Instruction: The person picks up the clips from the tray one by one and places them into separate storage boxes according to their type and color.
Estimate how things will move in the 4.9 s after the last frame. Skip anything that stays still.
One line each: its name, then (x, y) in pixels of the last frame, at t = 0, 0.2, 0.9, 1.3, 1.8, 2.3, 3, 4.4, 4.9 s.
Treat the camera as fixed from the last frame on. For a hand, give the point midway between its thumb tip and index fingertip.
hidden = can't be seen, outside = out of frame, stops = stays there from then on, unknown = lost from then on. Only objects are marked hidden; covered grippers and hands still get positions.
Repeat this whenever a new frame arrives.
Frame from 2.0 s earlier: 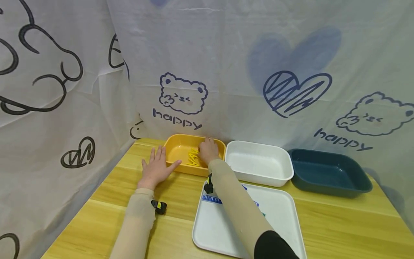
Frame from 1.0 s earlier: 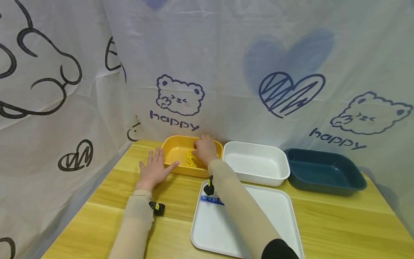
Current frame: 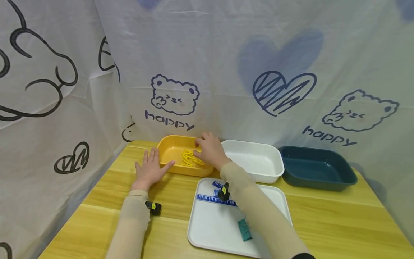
teal binder clip: hidden (248, 211) (248, 211) (248, 211) (248, 211) (248, 211) (248, 211) (252, 211) (258, 210)
right hand: (194, 149) (198, 149) (214, 157) (228, 163) (242, 175) (251, 185) (255, 199) (254, 210) (259, 208)

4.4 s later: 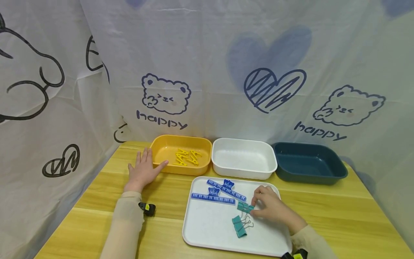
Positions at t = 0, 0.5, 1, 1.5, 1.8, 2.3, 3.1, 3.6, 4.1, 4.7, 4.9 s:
teal binder clip: (245, 208) (250, 206) (254, 206) (259, 202) (260, 198) (257, 189) (246, 165) (238, 157) (233, 158) (232, 163) (233, 163)
right hand: (248, 206) (253, 203) (256, 202) (261, 199) (263, 196) (260, 188) (249, 166) (242, 160) (236, 160) (235, 163) (235, 164)

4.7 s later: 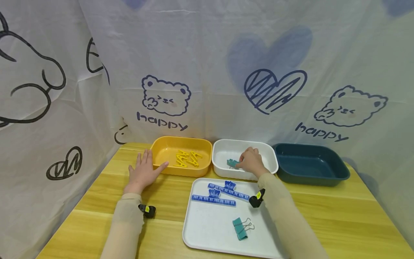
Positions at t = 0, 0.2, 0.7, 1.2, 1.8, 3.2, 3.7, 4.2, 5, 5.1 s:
right hand: (235, 164) (235, 165) (236, 164) (235, 164) (241, 163) (239, 192) (234, 211) (234, 218) (238, 217) (238, 216)

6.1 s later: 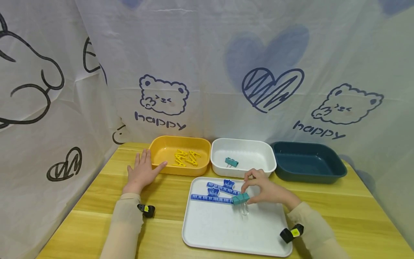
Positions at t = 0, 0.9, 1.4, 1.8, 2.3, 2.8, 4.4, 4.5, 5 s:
teal binder clip: (241, 199) (245, 171) (249, 162) (249, 157) (248, 157) (247, 161) stops
right hand: (240, 195) (246, 171) (249, 162) (250, 158) (248, 158) (248, 160) (246, 163) (246, 162) (248, 160)

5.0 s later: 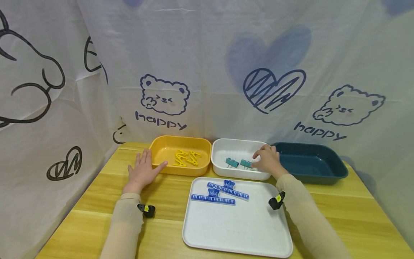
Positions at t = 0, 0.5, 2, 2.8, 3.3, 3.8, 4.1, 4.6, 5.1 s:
blue piano-pattern clip: (228, 190) (228, 190) (228, 190) (228, 190) (228, 189) (228, 188) (228, 187) (230, 185) (238, 176)
right hand: (248, 161) (251, 161) (245, 183) (241, 194) (242, 194) (243, 192) (242, 190) (244, 186) (253, 180)

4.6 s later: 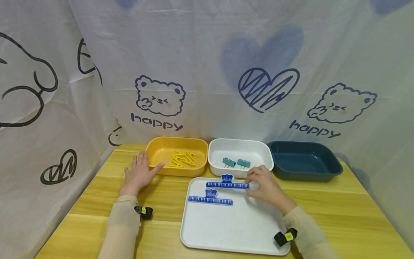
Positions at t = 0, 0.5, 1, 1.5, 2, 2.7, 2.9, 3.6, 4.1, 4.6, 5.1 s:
blue piano-pattern clip: (228, 184) (235, 175) (252, 163) (273, 153) (288, 153) (293, 159) (293, 160) (292, 162) (290, 163) stops
right hand: (242, 185) (250, 179) (267, 169) (285, 163) (297, 163) (302, 166) stops

